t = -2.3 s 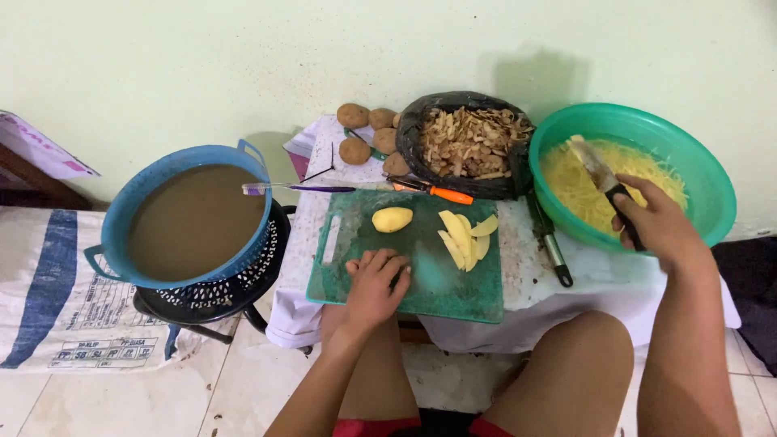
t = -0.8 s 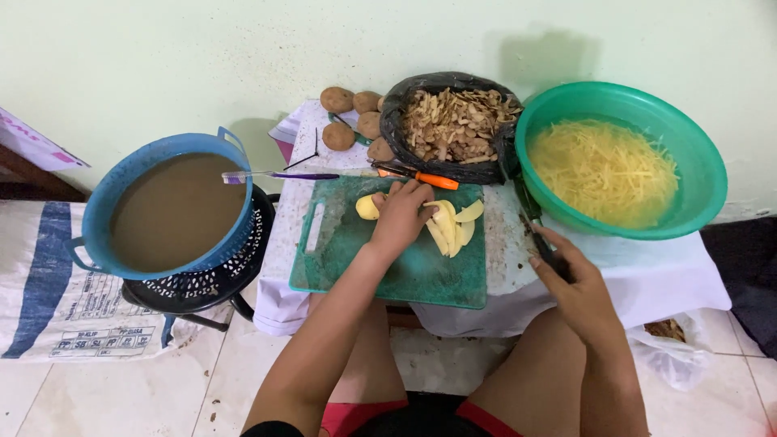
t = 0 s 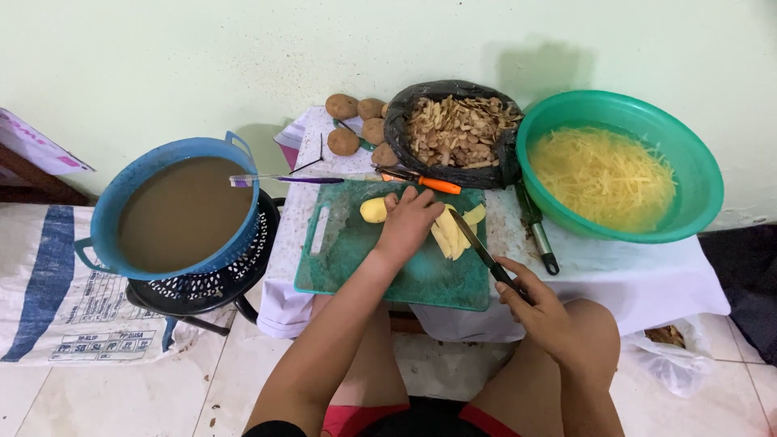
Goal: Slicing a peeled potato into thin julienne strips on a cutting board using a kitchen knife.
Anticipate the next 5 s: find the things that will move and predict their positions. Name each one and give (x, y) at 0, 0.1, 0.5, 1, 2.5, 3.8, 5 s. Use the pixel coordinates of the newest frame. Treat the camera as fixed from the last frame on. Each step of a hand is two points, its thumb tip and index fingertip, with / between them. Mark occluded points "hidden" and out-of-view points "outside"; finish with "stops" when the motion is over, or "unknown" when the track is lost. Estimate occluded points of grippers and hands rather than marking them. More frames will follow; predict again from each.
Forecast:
black-handled kitchen knife: (488, 259) (488, 256) (474, 266) (456, 290) (440, 292) (434, 276) (433, 276)
thin potato slice: (441, 240) (440, 239) (435, 235) (415, 252) stops
left hand: (434, 215)/(437, 211) (434, 218)/(437, 214) (421, 247)/(421, 245) (403, 241)/(409, 242) (404, 255)/(409, 246) stops
right hand: (502, 290)/(495, 261) (502, 288)/(496, 260) (490, 298)/(484, 267) (468, 316)/(459, 291) (452, 335)/(446, 300) (442, 309)/(439, 279) (440, 308)/(436, 278)

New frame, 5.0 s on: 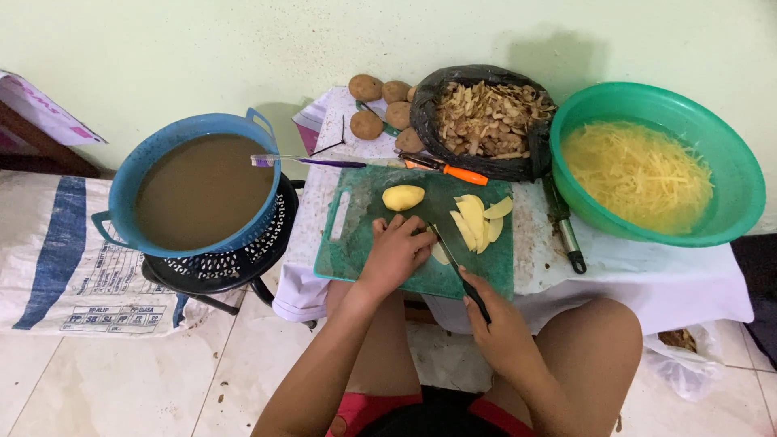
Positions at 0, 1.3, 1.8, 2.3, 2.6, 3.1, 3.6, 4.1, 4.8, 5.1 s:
black-handled kitchen knife: (460, 272) (462, 276) (475, 297) (466, 271) (462, 276) (470, 293) (458, 263) (473, 291) (461, 277) (453, 267)
right hand: (468, 305)/(463, 274) (470, 308)/(464, 276) (491, 343)/(484, 306) (473, 301)/(468, 269) (471, 310)/(466, 277) (483, 336)/(478, 302) (467, 293)/(464, 263) (482, 326)/(476, 292) (470, 310)/(464, 280) (463, 298)/(455, 264)

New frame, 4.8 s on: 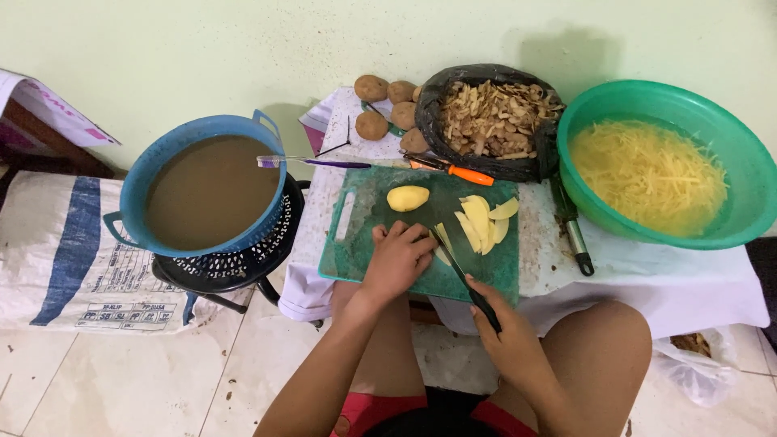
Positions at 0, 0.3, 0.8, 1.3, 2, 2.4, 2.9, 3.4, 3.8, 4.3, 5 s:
black-handled kitchen knife: (465, 280) (458, 270) (466, 278) (463, 278) (477, 300) (467, 279) (457, 268) (471, 292) (462, 282) (467, 294) (460, 279)
right hand: (474, 314)/(469, 283) (467, 302)/(460, 267) (478, 314)/(471, 279) (472, 312)/(465, 277) (490, 338)/(483, 301) (476, 313)/(473, 281) (462, 297)/(459, 269) (482, 333)/(478, 297) (472, 320)/(466, 285) (475, 332)/(471, 298) (465, 312)/(464, 280)

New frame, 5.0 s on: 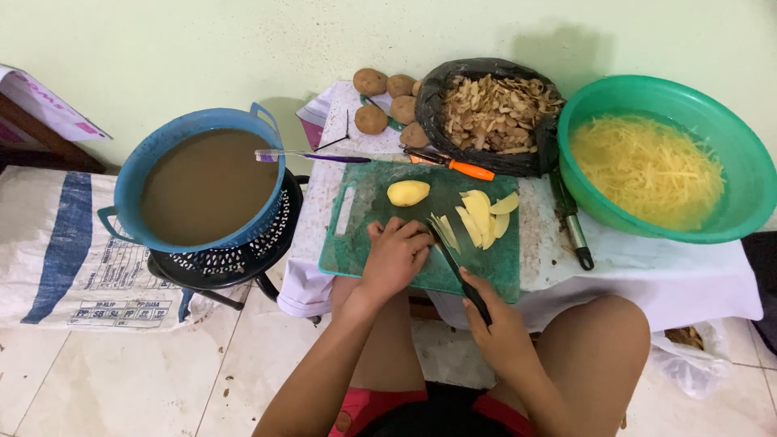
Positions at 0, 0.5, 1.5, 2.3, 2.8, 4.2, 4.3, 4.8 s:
black-handled kitchen knife: (460, 276) (470, 294) (465, 292) (470, 284) (500, 260) (596, 211) (547, 244) (529, 290)
thin potato slice: (444, 233) (443, 235) (443, 234) (442, 233) (471, 200) hidden hidden hidden
right hand: (466, 308)/(464, 276) (477, 328)/(475, 293) (470, 331)/(469, 294) (477, 309)/(478, 279) (512, 287)/(511, 255) (614, 234)/(614, 224) (569, 262)/(561, 252) (549, 311)/(544, 297)

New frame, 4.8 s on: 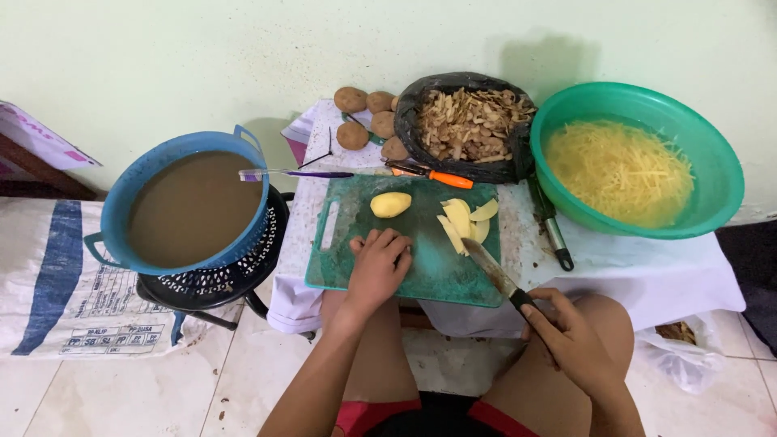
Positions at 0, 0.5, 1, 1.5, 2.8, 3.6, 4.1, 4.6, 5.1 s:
black-handled kitchen knife: (510, 290) (502, 289) (470, 289) (468, 292) (460, 281) (444, 266) (454, 278) (449, 277) (460, 288)
narrow potato slice: (450, 234) (451, 232) (425, 227) (419, 232) (422, 241) stops
right hand: (529, 310)/(524, 296) (521, 310)/(516, 297) (481, 319)/(485, 296) (482, 329)/(482, 300) (470, 311)/(467, 281) (452, 295)/(447, 266) (464, 311)/(459, 283) (457, 306)/(454, 278) (471, 321)/(467, 295)

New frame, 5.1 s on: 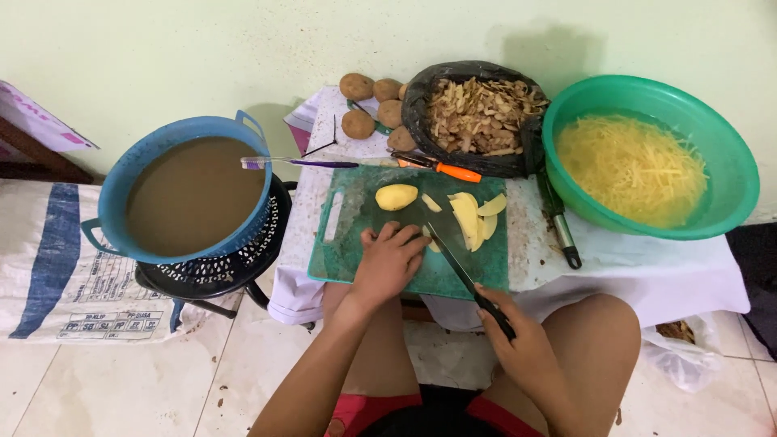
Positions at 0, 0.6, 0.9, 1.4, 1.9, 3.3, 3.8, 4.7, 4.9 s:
black-handled kitchen knife: (471, 285) (455, 268) (469, 292) (460, 278) (462, 286) (485, 275) (467, 287) (613, 174) (639, 187)
narrow potato slice: (431, 239) (430, 240) (429, 239) (432, 236) (434, 236) (435, 237) (435, 235) (579, 153) hidden
right hand: (481, 319)/(478, 292) (462, 296)/(459, 270) (480, 328)/(476, 298) (470, 311)/(466, 280) (470, 320)/(466, 287) (496, 307)/(493, 276) (480, 315)/(479, 290) (629, 178)/(618, 174) (649, 195)/(644, 188)

